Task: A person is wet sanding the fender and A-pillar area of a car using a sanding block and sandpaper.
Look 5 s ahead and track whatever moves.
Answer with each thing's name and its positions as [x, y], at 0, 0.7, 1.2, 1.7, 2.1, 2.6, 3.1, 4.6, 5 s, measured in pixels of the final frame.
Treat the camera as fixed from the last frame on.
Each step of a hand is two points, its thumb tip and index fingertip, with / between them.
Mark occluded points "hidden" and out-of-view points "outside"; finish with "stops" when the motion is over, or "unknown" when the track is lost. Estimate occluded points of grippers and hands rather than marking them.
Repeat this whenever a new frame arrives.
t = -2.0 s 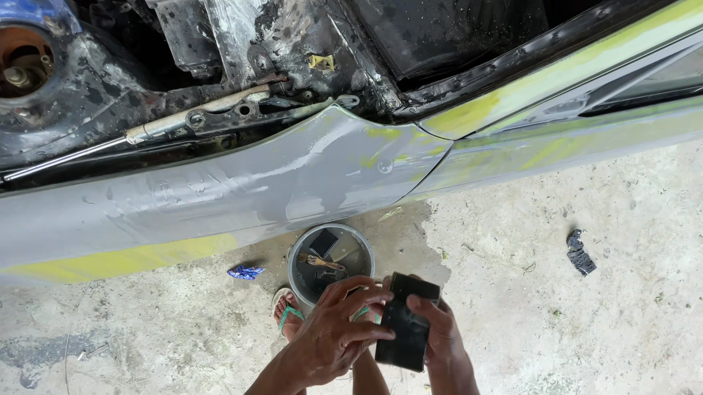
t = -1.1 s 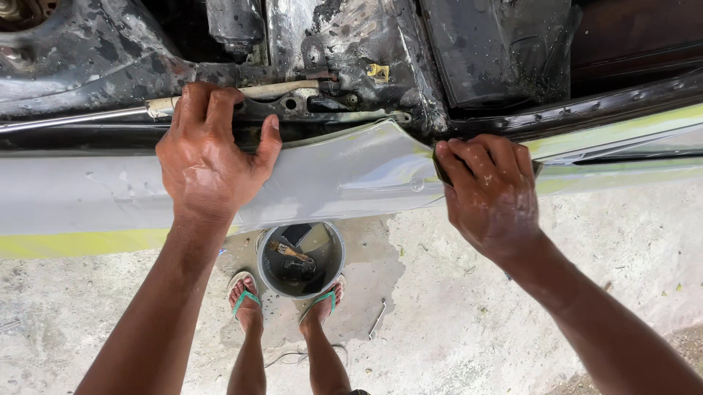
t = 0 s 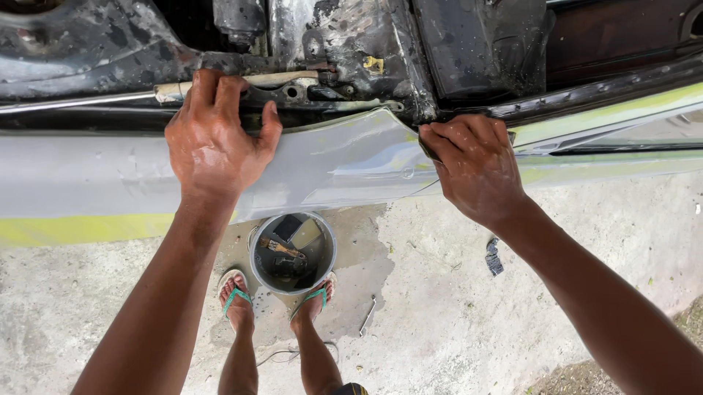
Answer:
black sandpaper sanding pad: [461, 143] [459, 153] [444, 158] [387, 122] [407, 141] [478, 178] [441, 241] [459, 167] [457, 170]
left hand: [271, 110]/[246, 97] [269, 112]/[243, 101] [270, 110]/[245, 97] [275, 116]/[248, 96] [275, 115]/[249, 95] [278, 114]/[259, 94] [437, 164]/[429, 127] [426, 142]/[438, 139] [429, 145]/[440, 145]
right hand: [440, 153]/[429, 138] [450, 161]/[440, 131] [441, 164]/[436, 134] [389, 138]/[389, 109] [395, 150]/[398, 116] [463, 187]/[469, 162] [443, 239]/[440, 226] [460, 165]/[455, 159] [461, 172]/[454, 162]

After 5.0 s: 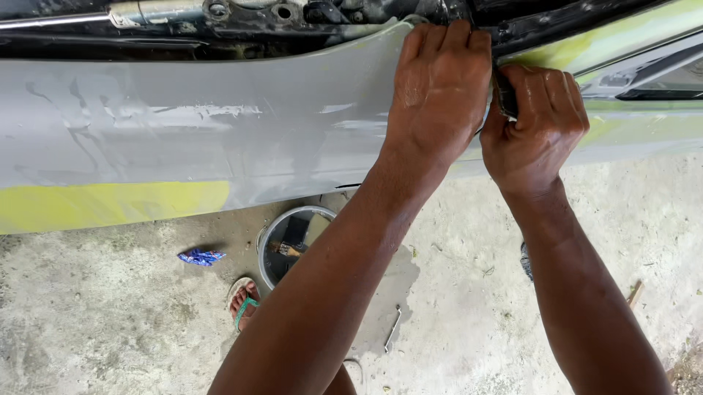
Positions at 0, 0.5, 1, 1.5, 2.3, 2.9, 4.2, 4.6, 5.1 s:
black sandpaper sanding pad: [504, 94] [518, 142] [477, 220] [555, 163] [543, 155] [505, 158] [504, 141] [497, 126] [502, 102]
left hand: [461, 68]/[477, 64] [439, 79]/[477, 27] [467, 90]/[473, 56] [471, 107]/[466, 86] [460, 94]/[465, 76] [462, 93]/[458, 88] [450, 98]/[455, 93] [457, 102]/[457, 96] [455, 96]/[457, 94]
right hand: [512, 96]/[499, 84] [518, 130]/[512, 131] [474, 214]/[490, 222] [540, 162]/[545, 156] [534, 161]/[534, 138] [495, 158]/[500, 140] [500, 145]/[494, 133] [494, 130]/[484, 123] [502, 112]/[501, 107]

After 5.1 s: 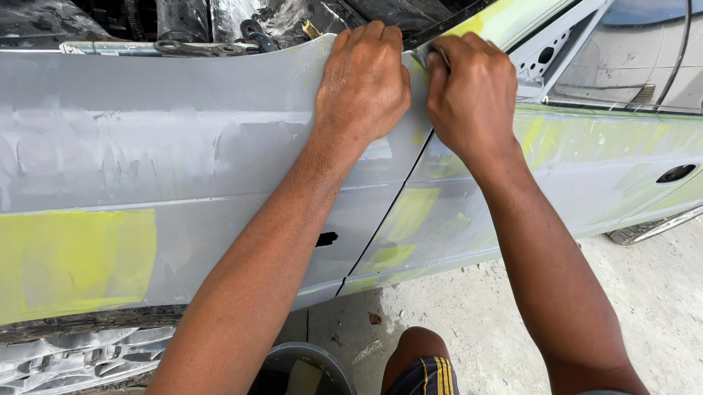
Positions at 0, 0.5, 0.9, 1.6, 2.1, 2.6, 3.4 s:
black sandpaper sanding pad: [436, 56] [474, 55] [434, 47] [429, 40] [434, 48] [439, 55] [458, 74]
right hand: [441, 65]/[438, 64] [465, 63]/[474, 65] [426, 59]/[432, 53] [420, 49]/[426, 36] [422, 53]/[427, 49] [430, 62]/[431, 58] [463, 80]/[477, 90]

